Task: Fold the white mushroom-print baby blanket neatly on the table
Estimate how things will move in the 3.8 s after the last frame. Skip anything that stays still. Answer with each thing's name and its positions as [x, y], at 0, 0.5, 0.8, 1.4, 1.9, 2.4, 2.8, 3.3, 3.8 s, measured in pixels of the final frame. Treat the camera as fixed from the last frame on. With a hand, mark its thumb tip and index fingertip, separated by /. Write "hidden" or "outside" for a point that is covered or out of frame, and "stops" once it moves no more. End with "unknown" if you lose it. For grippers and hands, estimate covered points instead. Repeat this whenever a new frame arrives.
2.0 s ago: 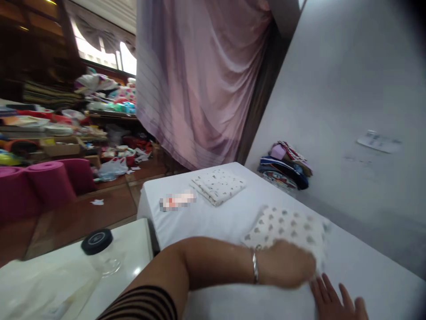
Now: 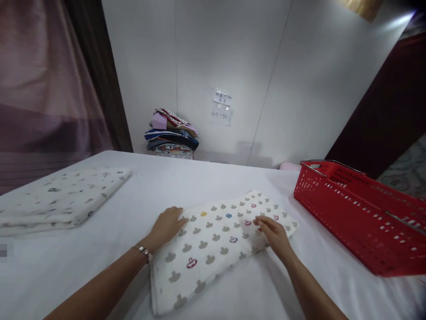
white mushroom-print baby blanket: [218, 242] [219, 239] [220, 236] [224, 240] [223, 239] [224, 237] [223, 238] [223, 238] [227, 237]
left hand: [186, 219]/[184, 215] [194, 255]/[203, 257] [199, 290]/[214, 283] [171, 261]/[180, 246] [175, 240]/[180, 232] [173, 241]/[174, 233] [174, 241]/[175, 234] [176, 243]/[177, 236] [183, 244]/[182, 234]
right hand: [259, 222]/[255, 219] [245, 206]/[241, 204] [288, 228]/[281, 225] [300, 257]/[295, 247] [300, 235]/[296, 228] [307, 266]/[294, 249] [302, 265]/[292, 256] [299, 258]/[289, 250] [319, 224]/[311, 220]

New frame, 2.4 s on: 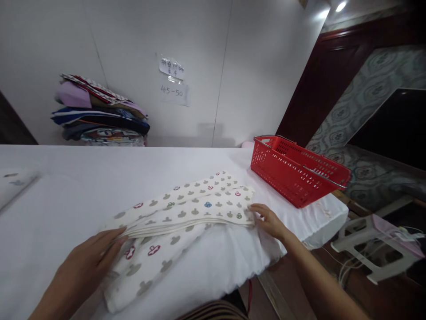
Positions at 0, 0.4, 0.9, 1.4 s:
left hand: [122, 240]/[125, 231] [124, 239]/[127, 233] [127, 240]/[130, 233] [136, 238]/[136, 229]
right hand: [258, 219]/[248, 210] [255, 219]/[247, 215] [252, 215]/[245, 211] [262, 185]/[258, 184]

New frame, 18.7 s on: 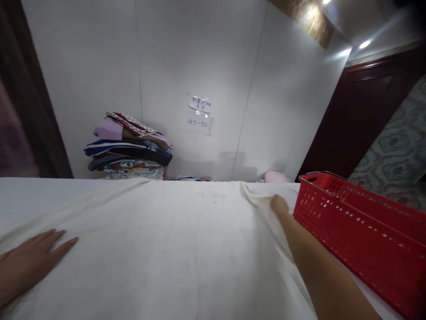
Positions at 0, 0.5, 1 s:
white mushroom-print baby blanket: [173, 249] [174, 254] outside
right hand: [266, 204]/[268, 203] [261, 218]/[263, 213] [334, 318]/[321, 296]

